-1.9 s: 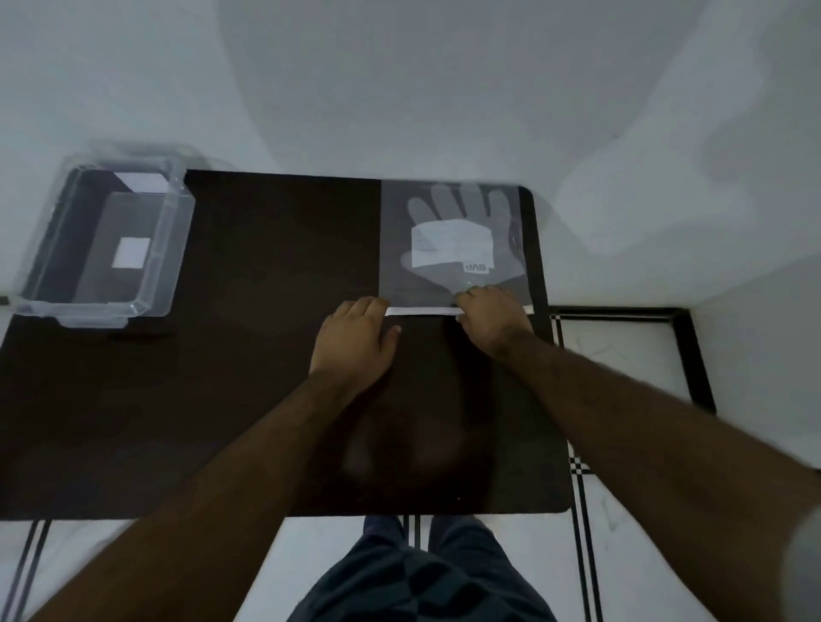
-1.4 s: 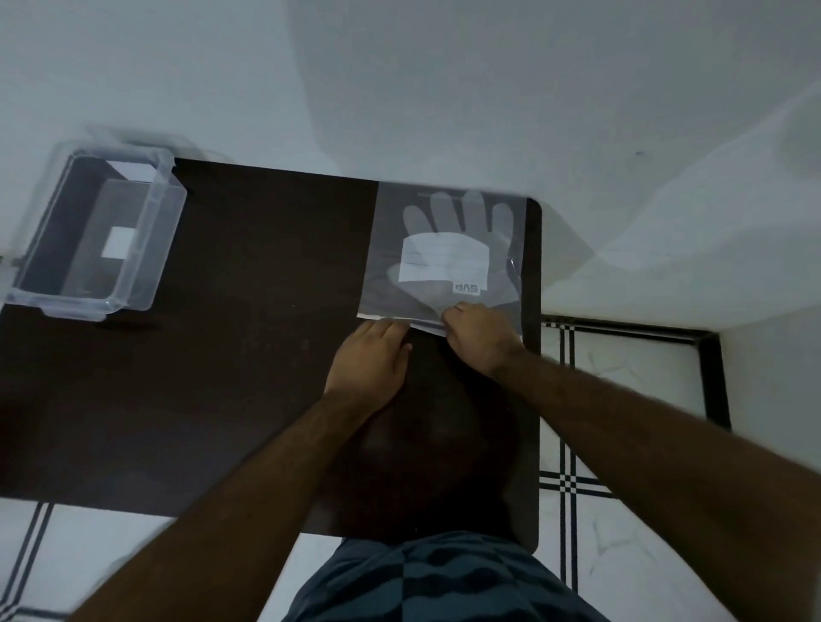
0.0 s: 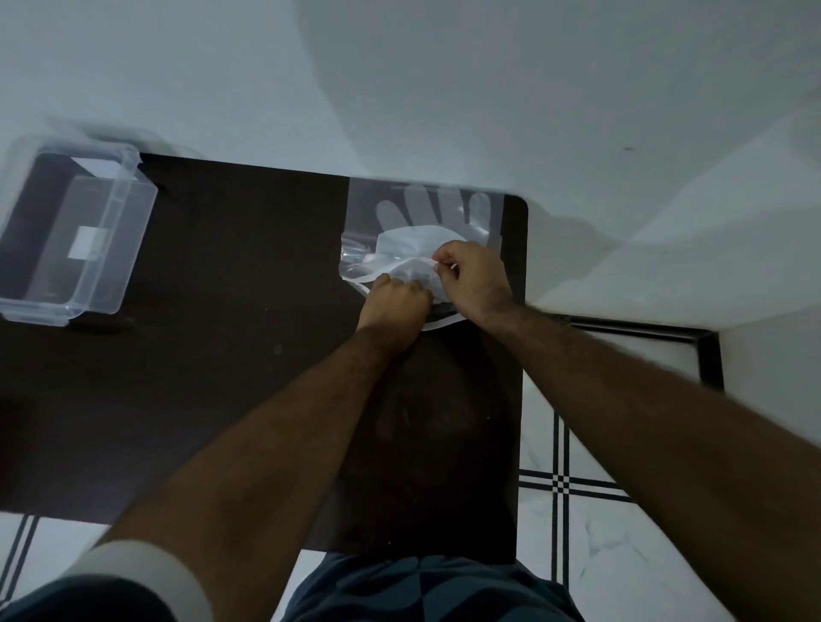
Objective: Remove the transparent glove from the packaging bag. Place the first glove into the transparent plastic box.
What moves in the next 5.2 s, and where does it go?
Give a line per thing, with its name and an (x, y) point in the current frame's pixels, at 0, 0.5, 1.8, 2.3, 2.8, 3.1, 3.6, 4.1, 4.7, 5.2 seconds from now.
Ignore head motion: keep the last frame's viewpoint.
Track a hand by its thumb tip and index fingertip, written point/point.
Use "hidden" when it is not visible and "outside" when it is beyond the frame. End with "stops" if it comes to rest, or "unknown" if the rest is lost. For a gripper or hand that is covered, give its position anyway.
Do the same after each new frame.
clear zip packaging bag with white label: (421, 250) (417, 255) (419, 261) (422, 262) (417, 267) stops
transparent plastic glove: (430, 254) (425, 258) (392, 384) (357, 434) (352, 435) (351, 440) (348, 442) (353, 433) stops
left hand: (421, 300)/(417, 301) (419, 312)/(416, 306) (357, 440)/(354, 438) (319, 506)/(318, 501) (290, 555)/(295, 512) (262, 562)/(269, 525) (265, 526)/(275, 506) (305, 519)/(304, 502) (290, 489)/(297, 487) (303, 510)/(296, 497)
right hand: (438, 263)/(437, 257) (425, 262)/(430, 265) (403, 313)/(412, 292) (389, 344)/(404, 318) (341, 475)/(351, 447) (295, 541)/(308, 522) (303, 517)/(313, 512) (327, 499)/(326, 484) (313, 505)/(314, 496) (319, 509)/(323, 499)

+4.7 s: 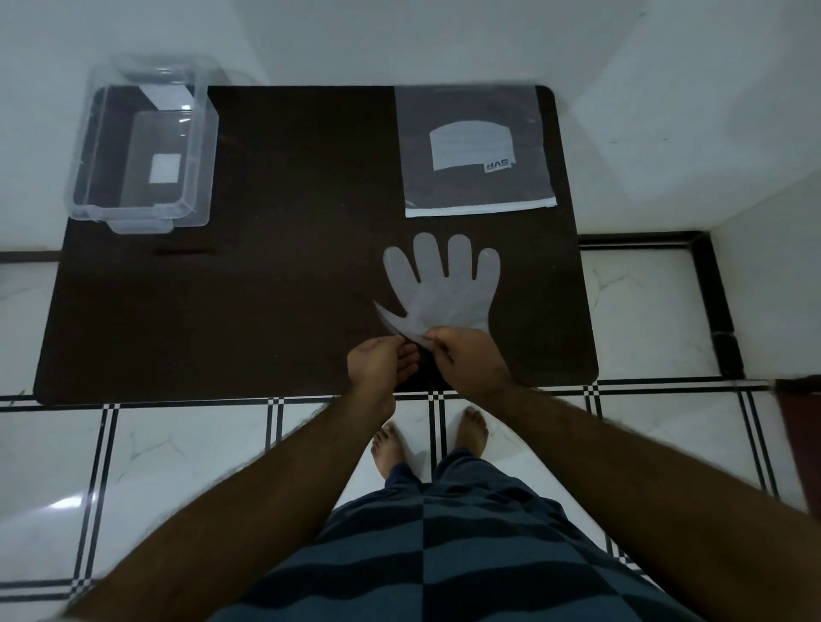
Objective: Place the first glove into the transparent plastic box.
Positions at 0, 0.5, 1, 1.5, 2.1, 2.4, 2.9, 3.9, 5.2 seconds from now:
transparent plastic glove: (443, 296) (443, 298) (446, 302) (463, 283) (509, 247) (516, 244) (521, 195) (239, 134) (78, 55)
left hand: (400, 343)/(405, 343) (417, 355)/(407, 349) (407, 357)/(408, 324) (450, 386)/(440, 334) (457, 305)/(430, 255) (497, 185)/(492, 106) (527, 117)/(542, 92) (104, 37)/(106, 40) (5, 89)/(30, 88)
right hand: (429, 342)/(425, 341) (434, 347)/(433, 342) (472, 312)/(472, 308) (501, 282)/(501, 271) (521, 213)/(517, 203) (524, 189)/(519, 135) (552, 124)/(551, 35) (258, 38)/(256, 38) (67, 72)/(82, 78)

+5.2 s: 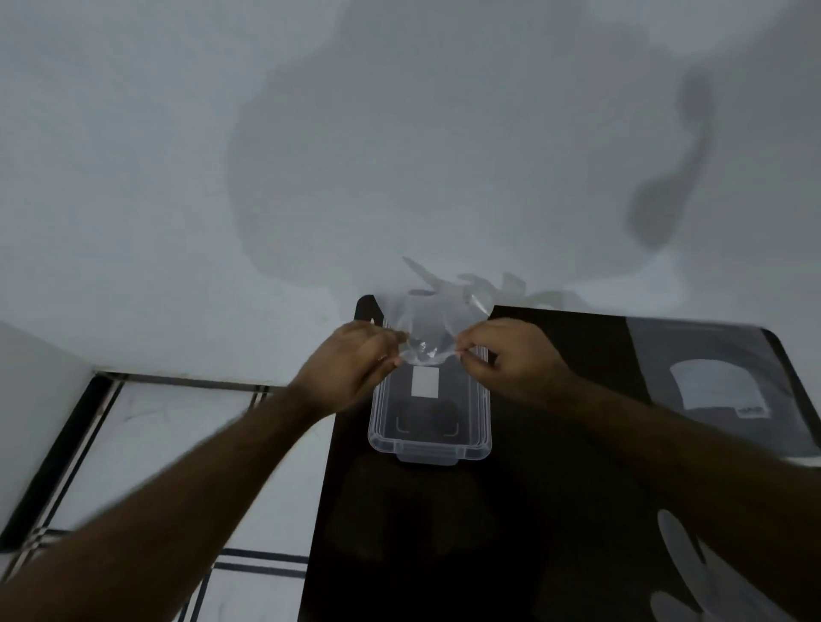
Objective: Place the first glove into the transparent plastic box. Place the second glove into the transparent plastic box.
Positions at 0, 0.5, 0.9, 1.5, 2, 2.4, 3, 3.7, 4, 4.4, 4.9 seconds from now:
transparent plastic glove: (436, 317) (439, 364) (435, 372) (431, 370) (432, 371) (435, 375) stops
transparent plastic glove: (712, 587) (712, 587) (712, 587) (712, 587) (712, 587) (712, 587) (727, 591) (703, 592) (733, 605) (706, 518) (533, 369)
left hand: (396, 357)/(395, 344) (401, 404)/(403, 398) (400, 416)/(398, 412) (412, 422)/(392, 415) (425, 411)/(407, 401) (429, 420)/(418, 410) (675, 609)/(667, 596) outside outside (705, 505)/(720, 501) (494, 317)/(506, 322)
right hand: (461, 352)/(460, 350) (456, 410)/(458, 407) (448, 430)/(447, 423) (438, 412)/(432, 392) (433, 397)/(425, 366) (457, 379)/(451, 363) outside/(724, 611) outside outside (786, 518)/(776, 508) (568, 318)/(561, 318)

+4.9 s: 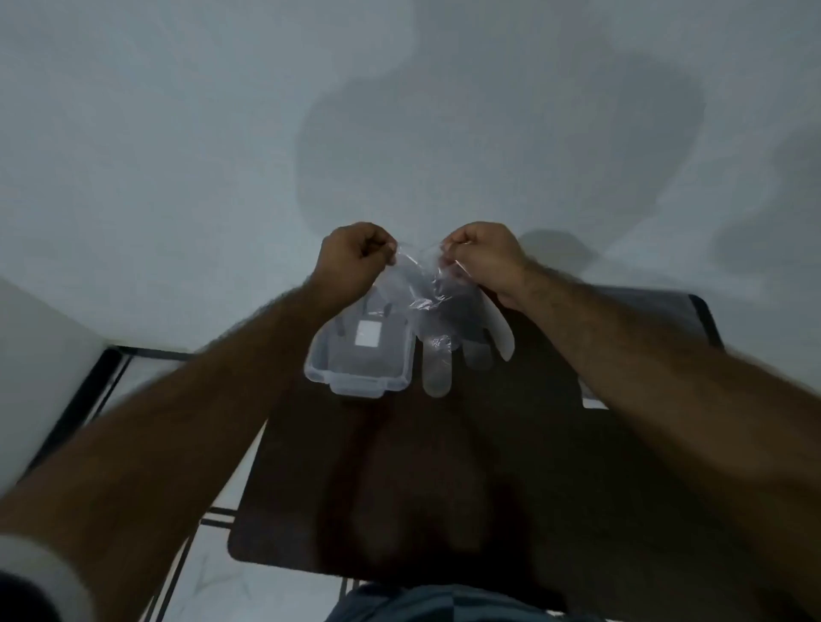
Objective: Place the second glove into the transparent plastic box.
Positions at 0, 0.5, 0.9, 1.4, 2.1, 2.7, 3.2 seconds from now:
transparent plastic glove: (440, 308) (323, 182) (294, 196) (330, 256) (337, 297) (342, 305) (344, 304)
left hand: (386, 250)/(392, 251) (318, 159)/(325, 161) (313, 230)/(320, 230) (328, 314)/(332, 314) (339, 357)/(343, 353) (355, 354)/(351, 357) (361, 360)/(353, 364)
right hand: (451, 253)/(446, 254) (379, 167)/(376, 167) (371, 235)/(368, 235) (384, 316)/(380, 314) (361, 354)/(373, 357) (370, 332)/(368, 306) (378, 329)/(381, 315)

